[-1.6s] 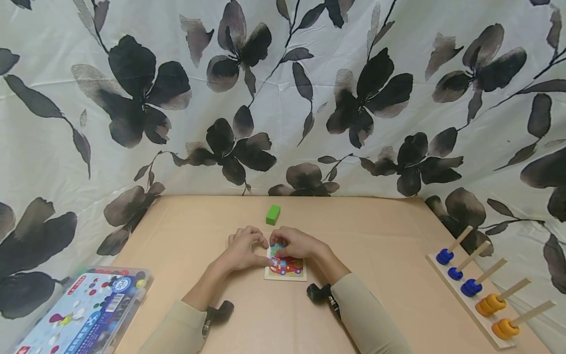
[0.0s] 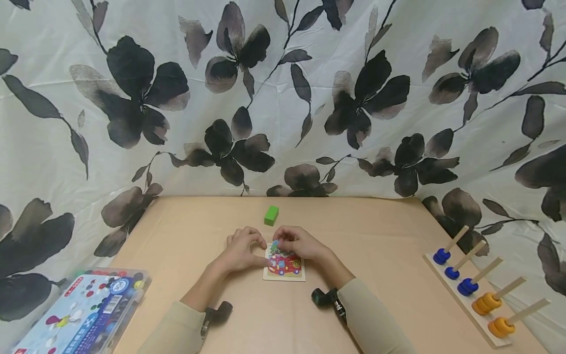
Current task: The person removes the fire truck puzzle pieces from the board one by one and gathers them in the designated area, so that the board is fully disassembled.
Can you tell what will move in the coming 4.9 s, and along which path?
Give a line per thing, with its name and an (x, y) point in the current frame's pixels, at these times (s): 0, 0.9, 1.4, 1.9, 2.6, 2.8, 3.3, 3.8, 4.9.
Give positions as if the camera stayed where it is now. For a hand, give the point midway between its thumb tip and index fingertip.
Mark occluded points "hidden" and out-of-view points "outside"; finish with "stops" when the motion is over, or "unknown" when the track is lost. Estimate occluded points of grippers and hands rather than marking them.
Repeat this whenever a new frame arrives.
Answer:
green and light blue corner puzzle piece: (276, 246) (301, 243) (311, 239) (314, 239) (318, 237) stops
right hand: (273, 244) (299, 239) (310, 234) (313, 235) (317, 234) (316, 235) (316, 234) (317, 235) (312, 229)

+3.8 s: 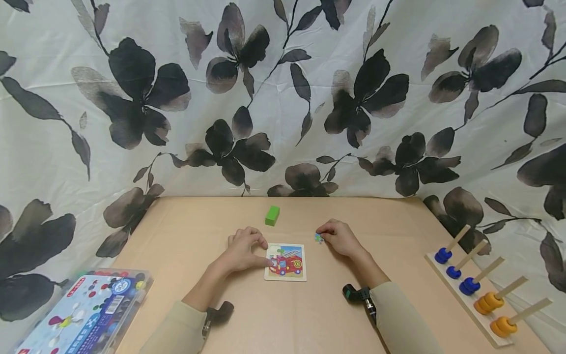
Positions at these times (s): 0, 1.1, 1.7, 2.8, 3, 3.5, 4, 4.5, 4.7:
right hand: (318, 235) (313, 229) (297, 233) (280, 245) (279, 248) (278, 252) stops

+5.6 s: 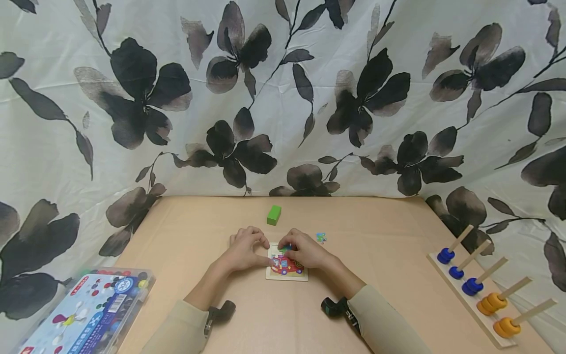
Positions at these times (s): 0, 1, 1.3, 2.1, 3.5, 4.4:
green and blue edge puzzle piece: (287, 249) (288, 247) (288, 247) (287, 247) (307, 235) (326, 232)
right hand: (279, 253) (279, 252) (279, 252) (283, 247) (306, 232) (326, 228)

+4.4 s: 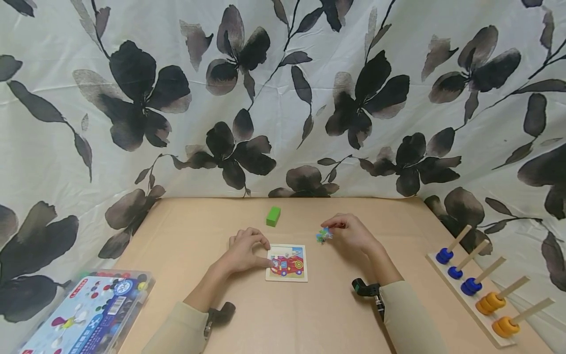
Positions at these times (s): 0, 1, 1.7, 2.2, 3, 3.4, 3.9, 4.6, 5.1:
green and blue edge puzzle piece: (325, 233) (339, 234) stops
right hand: (325, 229) (338, 230) (336, 234) (335, 234) (335, 233) (331, 227) (320, 227) (304, 236) (296, 243)

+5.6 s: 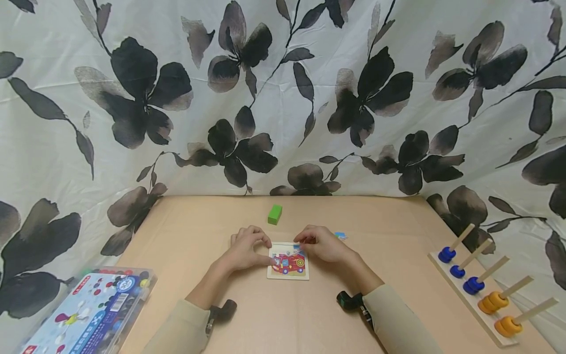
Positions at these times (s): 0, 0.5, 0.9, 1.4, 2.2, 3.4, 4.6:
blue corner puzzle piece: (299, 249) (299, 248) (300, 248) (300, 248) (301, 248) (301, 248) (311, 237)
right hand: (295, 246) (293, 252) (293, 255) (293, 256) (293, 255) (294, 250) (308, 238)

